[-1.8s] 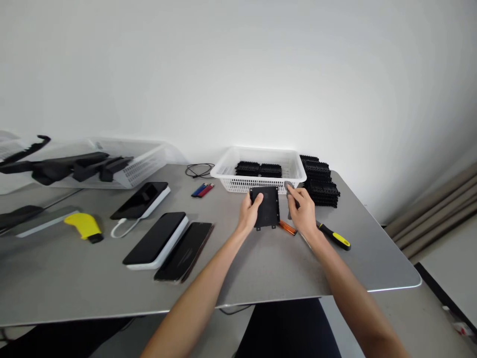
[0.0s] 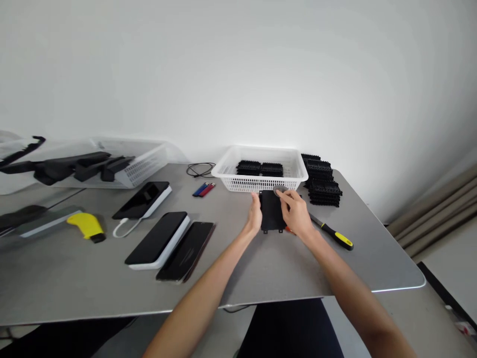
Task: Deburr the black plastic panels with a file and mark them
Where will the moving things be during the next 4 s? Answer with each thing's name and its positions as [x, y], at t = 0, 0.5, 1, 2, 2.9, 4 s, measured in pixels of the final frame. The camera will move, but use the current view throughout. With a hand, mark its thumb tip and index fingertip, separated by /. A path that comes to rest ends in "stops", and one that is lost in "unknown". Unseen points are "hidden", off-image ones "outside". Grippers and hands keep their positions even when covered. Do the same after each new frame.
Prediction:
black plastic panel: [272, 211] [265, 201] [264, 193] [272, 206] [271, 205] [268, 200]
gray sandpaper piece: [279, 190] [262, 229] [279, 219] [288, 190] [287, 190] [276, 234]
left hand: [254, 192]/[267, 190] [242, 189]/[261, 188] [262, 196]/[260, 186] [276, 204]/[272, 197] [274, 202]/[270, 194] [263, 206]/[263, 206]
right hand: [284, 201]/[272, 192] [272, 231]/[258, 234] [284, 204]/[280, 197] [290, 200]/[283, 189] [290, 200]/[281, 187] [285, 197]/[276, 201]

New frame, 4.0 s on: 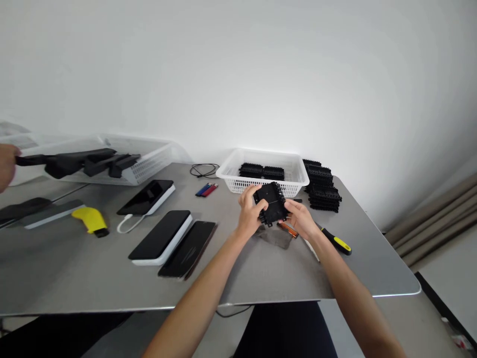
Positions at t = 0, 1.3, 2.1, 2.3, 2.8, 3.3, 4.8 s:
black plastic panel: [271, 203] [277, 198] [281, 201] [280, 201] [282, 203] [282, 203] [273, 199]
white marker pen: [312, 250] [296, 199] [296, 211] [297, 210] [299, 216] [302, 213] [305, 240]
left hand: [266, 208]/[266, 209] [272, 202]/[271, 196] [275, 206]/[275, 203] [274, 205]/[274, 201] [277, 205]/[277, 203] [277, 205]/[278, 205] [267, 201]/[266, 200]
right hand: [288, 201]/[278, 203] [288, 208]/[285, 208] [287, 216]/[284, 217] [287, 214]/[285, 217] [289, 213]/[284, 210] [293, 210]/[287, 205] [306, 257]/[299, 227]

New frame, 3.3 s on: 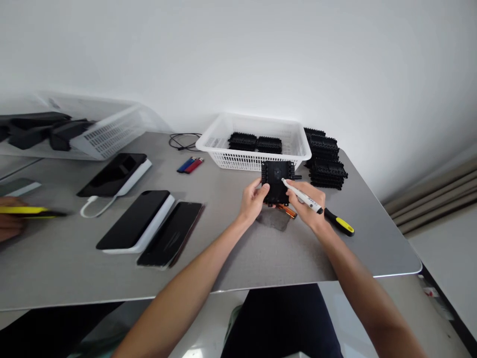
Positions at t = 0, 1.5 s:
black plastic panel: [277, 182] [267, 177]
white marker pen: [303, 196] [304, 222]
left hand: [272, 185]/[273, 184] [259, 179]/[259, 178]
right hand: [291, 191]/[284, 184] [303, 238]/[297, 208]

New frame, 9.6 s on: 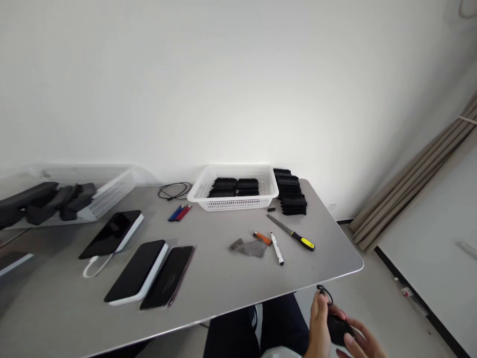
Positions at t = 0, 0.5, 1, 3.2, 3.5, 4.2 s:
black earbud case: [340, 330] [340, 331] [352, 324] [345, 298] [345, 294] [347, 303]
left hand: [321, 295]/[330, 305] [320, 294]/[329, 300] [332, 305]/[338, 296] [346, 318]/[337, 284] [337, 312]/[333, 279] [339, 318]/[334, 283]

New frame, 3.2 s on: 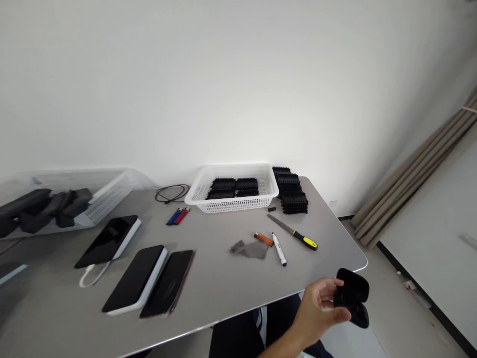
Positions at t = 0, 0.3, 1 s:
left hand: [353, 320]/[342, 284] [345, 315]/[338, 279] [347, 322]/[339, 284]

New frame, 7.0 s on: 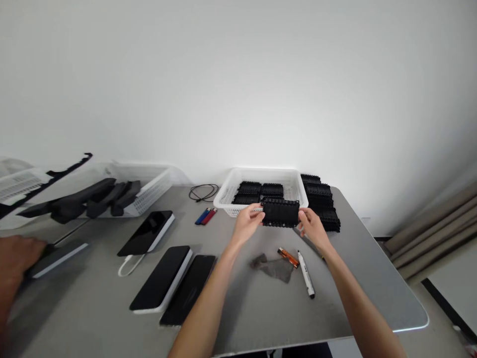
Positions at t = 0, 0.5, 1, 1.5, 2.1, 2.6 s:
orange lighter: [288, 258] [282, 246] [277, 206] [273, 215] [275, 216] [285, 210]
black plastic panel: [280, 212] [274, 193] [277, 193] [280, 196] [281, 198] [277, 196]
left hand: [266, 214]/[265, 206] [261, 198]/[257, 192] [265, 199]/[260, 193] [267, 203]/[262, 197] [268, 206]/[263, 201] [264, 204]/[258, 198]
right hand: [298, 216]/[297, 220] [283, 247]/[284, 249] [272, 201]/[269, 210] [270, 202]/[269, 214] [272, 205]/[271, 214] [283, 200]/[283, 208]

